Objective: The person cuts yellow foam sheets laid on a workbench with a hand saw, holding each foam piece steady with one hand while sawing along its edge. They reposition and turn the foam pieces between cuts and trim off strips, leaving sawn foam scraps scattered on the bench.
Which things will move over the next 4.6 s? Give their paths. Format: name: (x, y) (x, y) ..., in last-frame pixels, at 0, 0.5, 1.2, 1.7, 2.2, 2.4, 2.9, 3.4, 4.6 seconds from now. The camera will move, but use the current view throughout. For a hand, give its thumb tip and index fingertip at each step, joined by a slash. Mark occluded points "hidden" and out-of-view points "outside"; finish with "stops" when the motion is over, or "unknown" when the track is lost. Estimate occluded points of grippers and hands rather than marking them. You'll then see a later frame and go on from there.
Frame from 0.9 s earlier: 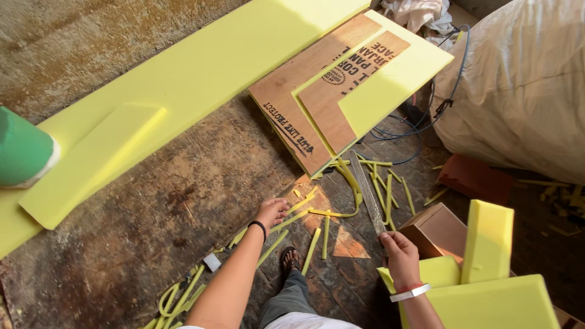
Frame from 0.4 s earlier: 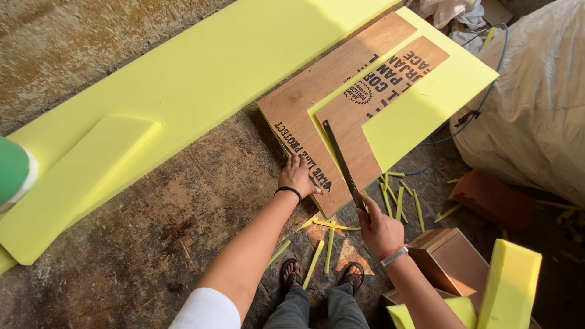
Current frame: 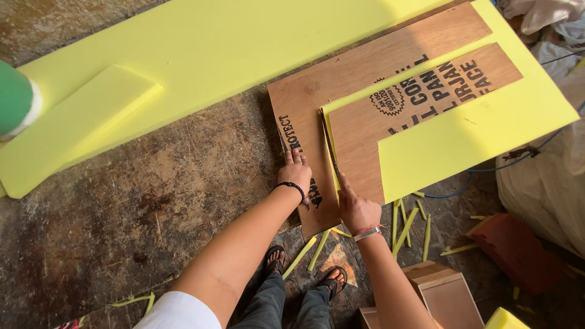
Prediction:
hacksaw blade: (331, 148) (327, 149) (324, 150) (329, 188) (357, 275) (367, 281) (443, 109) (361, 97) (337, 100)
large L-shaped plywood panel with foam backing: (315, 91) (310, 97) (314, 92) (312, 103) (320, 107) (324, 104) (301, 95) stops
left hand: (303, 202)/(301, 154) (296, 202)/(295, 157) (294, 202)/(294, 157) (293, 209)/(297, 171) (306, 217)/(304, 168) (309, 204)/(301, 173) (369, 153)/(352, 134) (378, 119)/(331, 120) (379, 123)/(318, 130)
right hand: (340, 193)/(342, 173) (337, 194)/(335, 175) (332, 192)/(330, 174) (336, 227)/(333, 202) outside/(371, 306) outside/(391, 312) (503, 139)/(493, 124) (422, 88)/(404, 82) (357, 96)/(337, 95)

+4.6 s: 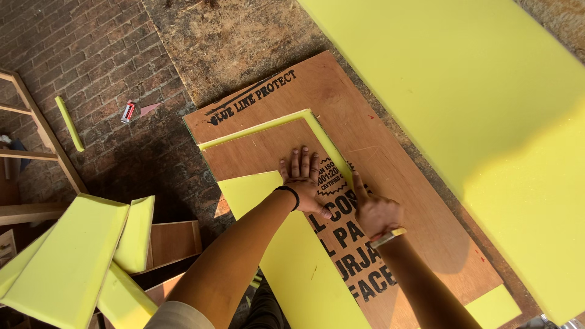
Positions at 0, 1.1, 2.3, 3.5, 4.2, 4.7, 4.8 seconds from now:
hacksaw blade: (351, 169) (427, 290) (472, 314) outside outside (296, 242) (291, 232)
large L-shaped plywood panel with foam backing: (329, 102) (329, 102) (329, 102) (329, 102) (345, 114) (349, 115) (361, 101)
left hand: (329, 219)/(313, 153) (322, 217)/(309, 153) (414, 316)/(435, 290) (394, 294)/(420, 275) (285, 124)/(273, 87) (290, 108)/(294, 109) (295, 89)/(299, 90)
right hand: (362, 192)/(357, 168) outside/(438, 303) outside outside outside (243, 256)/(266, 262) (238, 244)/(260, 249)

